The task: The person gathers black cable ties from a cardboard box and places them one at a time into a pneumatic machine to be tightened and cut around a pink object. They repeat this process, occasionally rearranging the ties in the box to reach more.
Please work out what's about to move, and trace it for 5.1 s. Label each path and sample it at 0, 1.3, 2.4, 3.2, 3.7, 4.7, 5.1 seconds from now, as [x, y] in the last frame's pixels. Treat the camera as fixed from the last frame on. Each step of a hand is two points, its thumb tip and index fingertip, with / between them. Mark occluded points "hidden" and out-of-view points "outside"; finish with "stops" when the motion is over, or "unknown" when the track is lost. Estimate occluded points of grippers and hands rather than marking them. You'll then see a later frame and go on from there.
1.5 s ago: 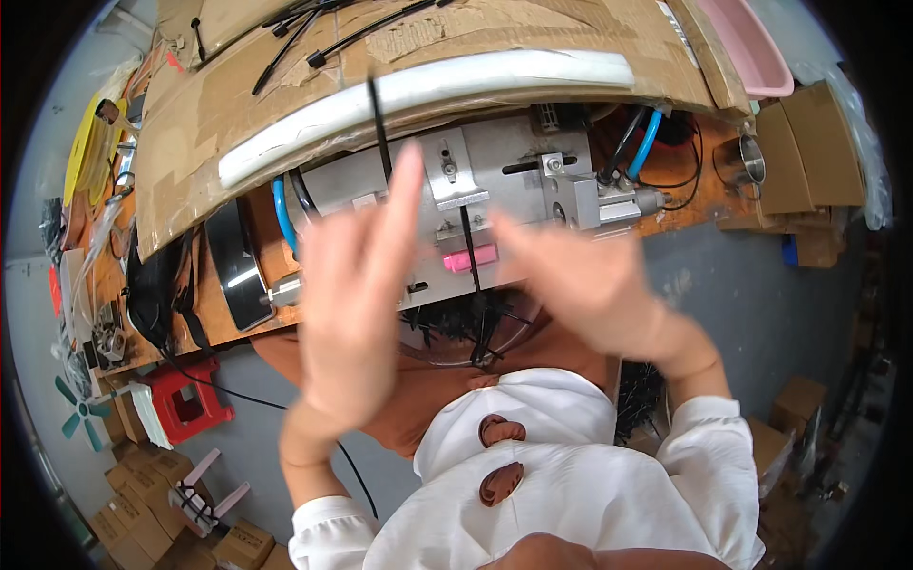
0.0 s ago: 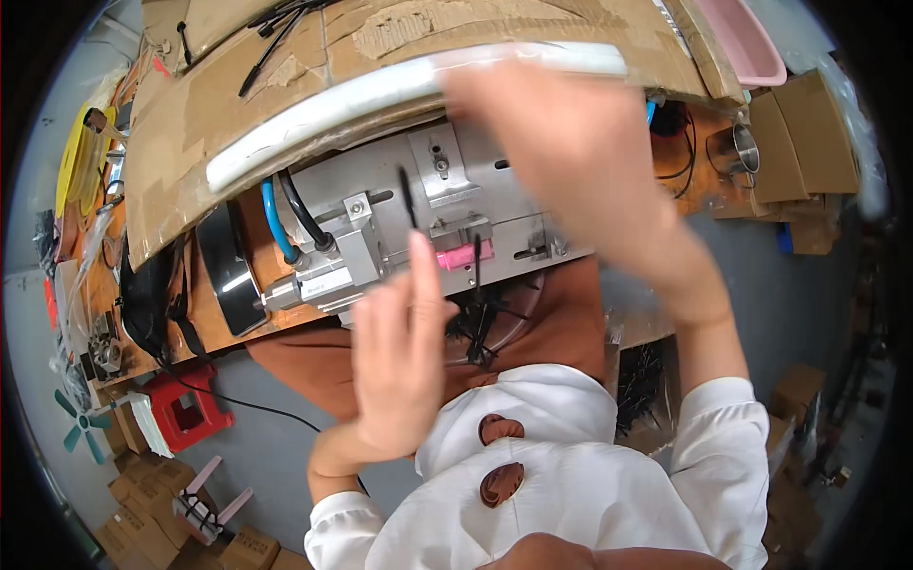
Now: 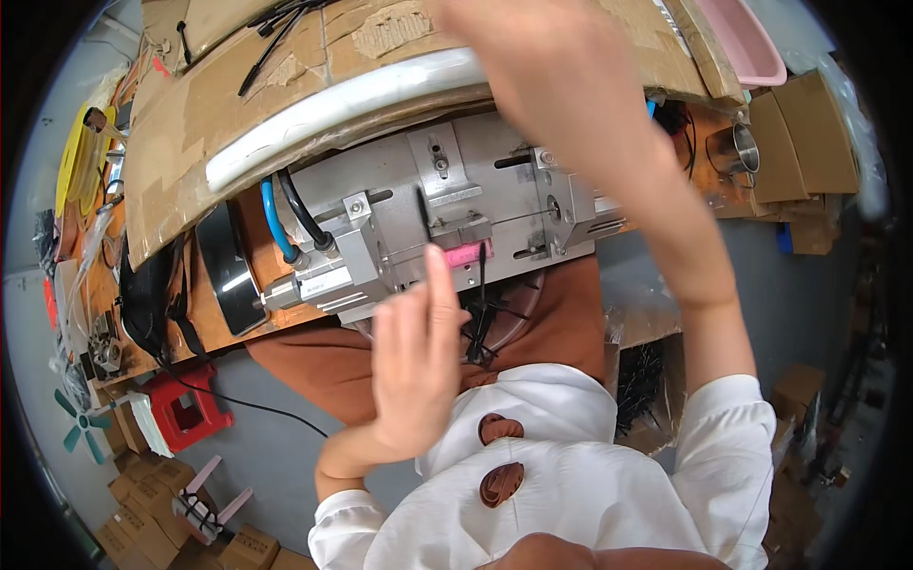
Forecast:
black cable tie: hidden hidden [465, 244] [468, 288] hidden hidden hidden
black cable tie: hidden [296, 47] [324, 31] [411, 244] hidden hidden hidden
black cable tie: hidden hidden hidden hidden [277, 70] [442, 242] [457, 228]
black cable tie: hidden hidden hidden hidden outside outside [670, 45]
left hand: [444, 310]/[437, 240] [418, 300]/[422, 236] [292, 59]/[298, 30] [420, 314]/[420, 244] [184, 51]/[205, 15] [470, 320]/[461, 258] [481, 304]/[473, 241]
right hand: [469, 57]/[456, 34] outside [476, 313]/[464, 254] outside outside [618, 28]/[619, 9] [647, 139]/[654, 97]

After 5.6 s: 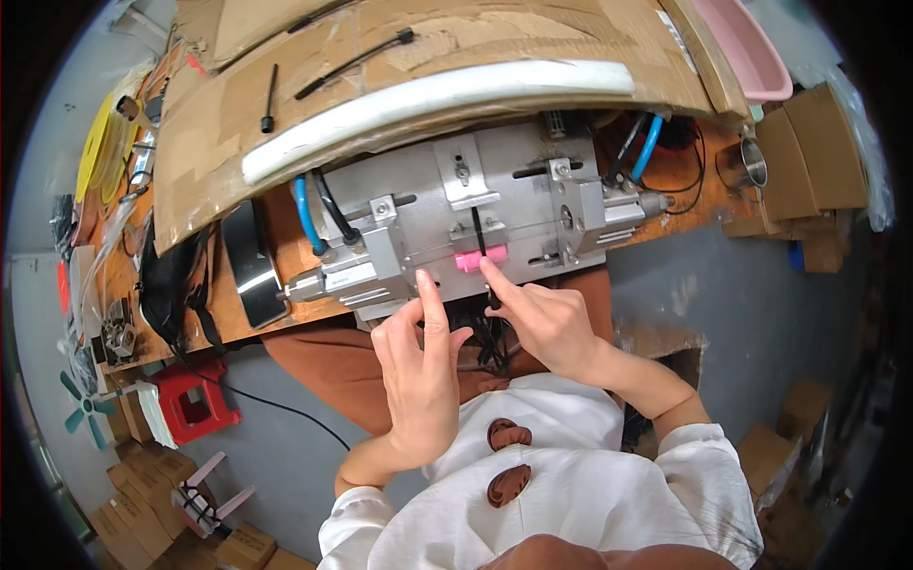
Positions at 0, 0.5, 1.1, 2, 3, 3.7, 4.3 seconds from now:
black cable tie: [354, 63] [354, 63] [381, 47] [483, 254] hidden hidden hidden
black cable tie: [322, 13] [322, 13] outside [518, 244] hidden hidden hidden
black cable tie: [271, 97] [271, 97] [271, 97] [271, 97] [549, 302] hidden hidden
left hand: [457, 336]/[433, 273] [337, 91]/[323, 71] [422, 123]/[408, 106] [477, 327]/[467, 265] [525, 305]/[529, 278] [494, 323]/[507, 295] [320, 103]/[331, 84]
right hand: [496, 315]/[485, 261] outside outside [524, 304]/[527, 246] [550, 287]/[549, 260] [733, 1]/outside [433, 13]/outside

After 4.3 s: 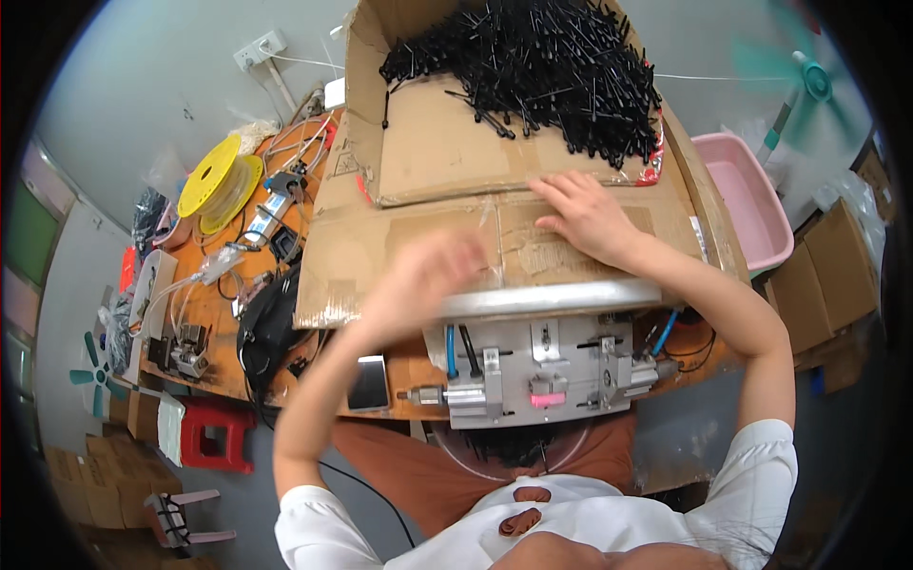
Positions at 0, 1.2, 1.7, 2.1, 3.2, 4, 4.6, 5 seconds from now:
bunch of black cable ties: [435, 54] [447, 63] [440, 59] [445, 58] [420, 146] [484, 173] [480, 225] [480, 225]
black cable tie: hidden hidden hidden hidden hidden hidden [446, 257] [459, 167]
left hand: [469, 274]/[475, 260] [415, 32]/[405, 41] [407, 31]/[409, 43] [419, 41]/[421, 55] [380, 124]/[398, 142] [406, 129]/[421, 147] [415, 277]/[424, 267] [450, 172]/[464, 175]
right hand: [545, 218]/[538, 184] [405, 9]/[414, 9] [416, 30]/[422, 20] [413, 26]/[425, 20] [369, 95]/[389, 107] [512, 124]/[507, 137] [514, 228]/[502, 224] [590, 173]/[593, 158]

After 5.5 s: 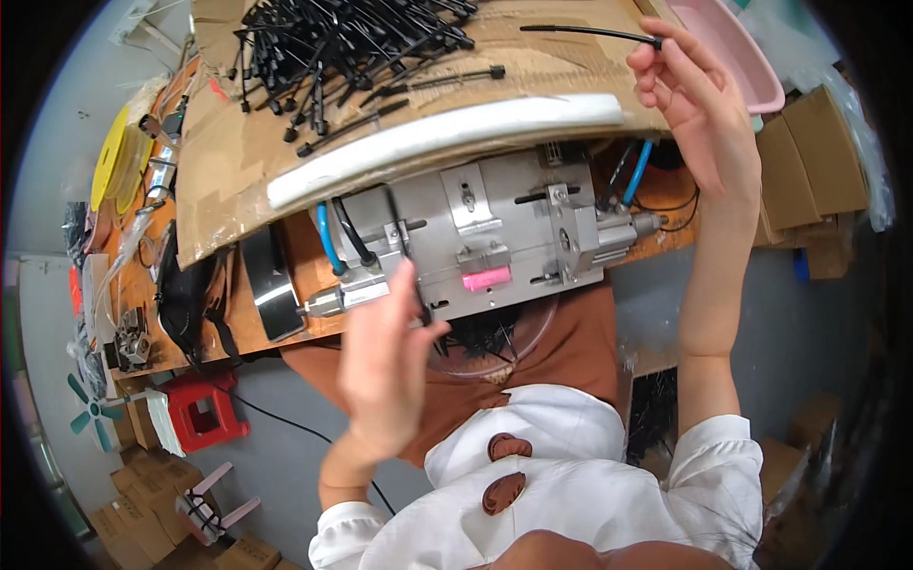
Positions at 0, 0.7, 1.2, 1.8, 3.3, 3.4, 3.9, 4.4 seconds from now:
black cable tie: [401, 239] [486, 260] hidden hidden hidden hidden hidden hidden
black cable tie: [592, 31] [667, 114] [491, 276] [488, 279] hidden hidden hidden hidden
black cable tie: hidden hidden hidden hidden [450, 50] [443, 64] [449, 160] [429, 177]
left hand: [431, 319]/[409, 262] [488, 330]/[491, 271] [331, 319]/[319, 314] [451, 379]/[448, 366] [508, 366]/[507, 357] [433, 282]/[432, 261] [389, 205]/[385, 180] [370, 205]/[366, 182]
right hand: [673, 49]/[640, 30] [694, 193]/[690, 150] [507, 329]/[496, 289] [509, 362]/[508, 320] [480, 26]/[478, 16] [489, 40]/[486, 32] [506, 139]/[505, 123] [492, 163]/[487, 145]

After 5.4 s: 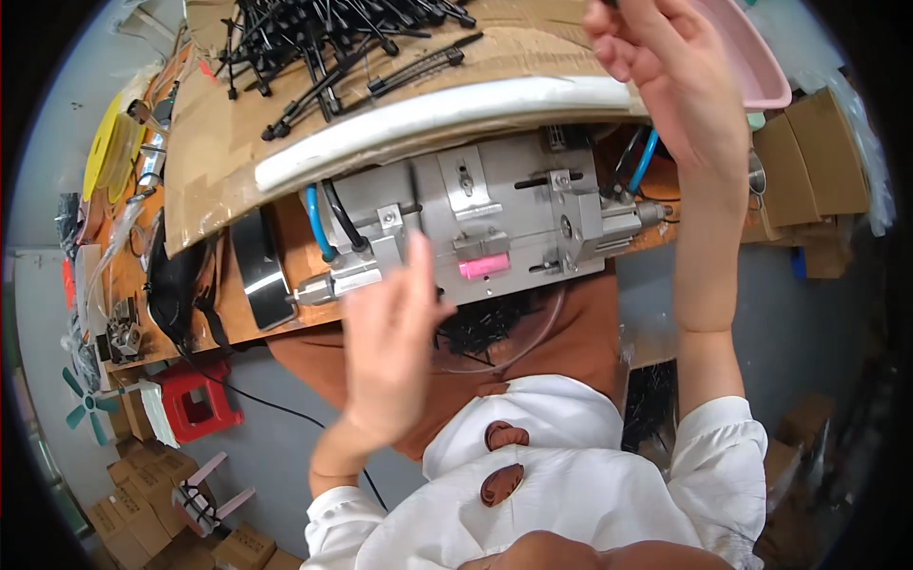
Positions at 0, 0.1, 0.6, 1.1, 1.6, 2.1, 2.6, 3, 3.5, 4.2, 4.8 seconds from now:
black cable tie: [417, 207] [470, 258] [484, 246] hidden hidden hidden hidden hidden hidden hidden hidden
black cable tie: hidden [639, 29] [661, 81] [488, 265] [486, 258] [484, 297] hidden hidden hidden hidden hidden
black cable tie: [317, 93] [317, 93] [317, 93] [310, 98] [254, 105] [308, 201] [484, 246] [485, 260] hidden hidden hidden
black cable tie: [425, 61] [425, 61] [425, 61] [425, 61] [425, 61] [377, 84] [470, 169] [537, 241] [484, 258] hidden hidden
black cable tie: hidden hidden hidden hidden [306, 102] [306, 102] [306, 102] [306, 102] [296, 139] [482, 243] hidden
black cable tie: [402, 83] [402, 83] [402, 83] [402, 83] [402, 83] [402, 83] [402, 83] [402, 83] [402, 83] [575, 60] [486, 252]
left hand: [430, 291]/[426, 217] [474, 329]/[472, 270] [485, 319]/[483, 262] [258, 137]/[263, 122] [225, 166]/[233, 138] [370, 289]/[314, 219] [501, 314]/[493, 263] [397, 250]/[393, 202] [301, 216]/[296, 150] [473, 298]/[474, 240] [326, 100]/[324, 75]
right hand: outside [654, 22]/[617, 11] [642, 187]/[649, 152] [501, 321]/[491, 272] [499, 316]/[487, 270] [414, 55]/[402, 48] outside [533, 308]/[533, 260] [511, 291]/[482, 243] [587, 143]/[582, 105] [495, 314]/[487, 268]

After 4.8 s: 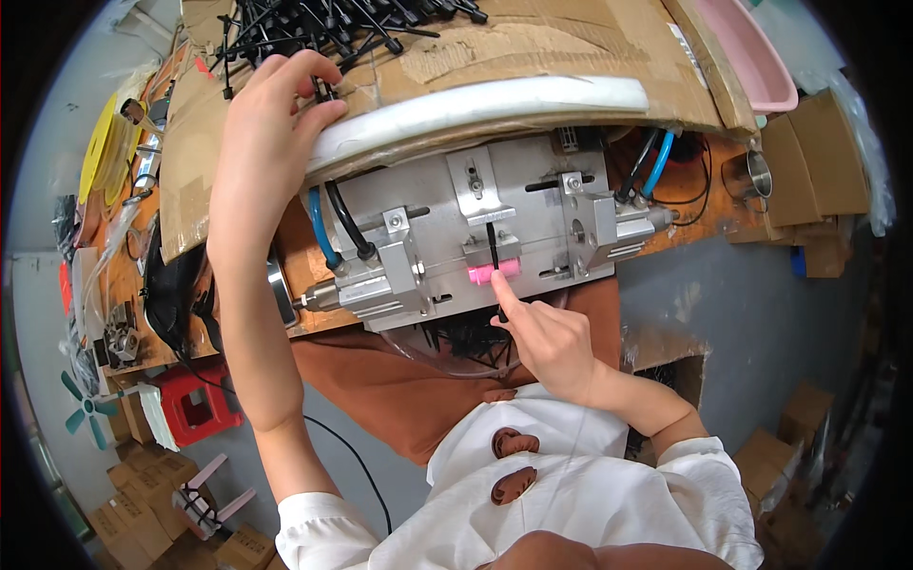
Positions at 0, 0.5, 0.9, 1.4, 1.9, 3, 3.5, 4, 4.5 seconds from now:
black cable tie: [317, 78] outside [268, 46] [492, 254] [496, 272] hidden hidden hidden hidden
black cable tie: hidden hidden hidden [701, 62] [515, 263] [495, 270] hidden hidden hidden
black cable tie: hidden hidden hidden hidden hidden [308, 138] [491, 250] [495, 271] hidden
black cable tie: hidden hidden hidden hidden hidden hidden [665, 44] [521, 262] [501, 278]
left hand: [328, 97]/[326, 71] outside [265, 145]/[262, 99] [499, 329]/[501, 268] [408, 273]/[415, 216] [302, 213]/[296, 137] [504, 315]/[495, 268] [395, 176]/[405, 127] [367, 222]/[370, 198]
right hand: [503, 320]/[497, 273] [421, 5]/[414, 4] outside [765, 122]/[708, 65] [524, 328]/[520, 278] outside [702, 90]/[671, 65] [530, 327]/[528, 275] [542, 210]/[531, 155]

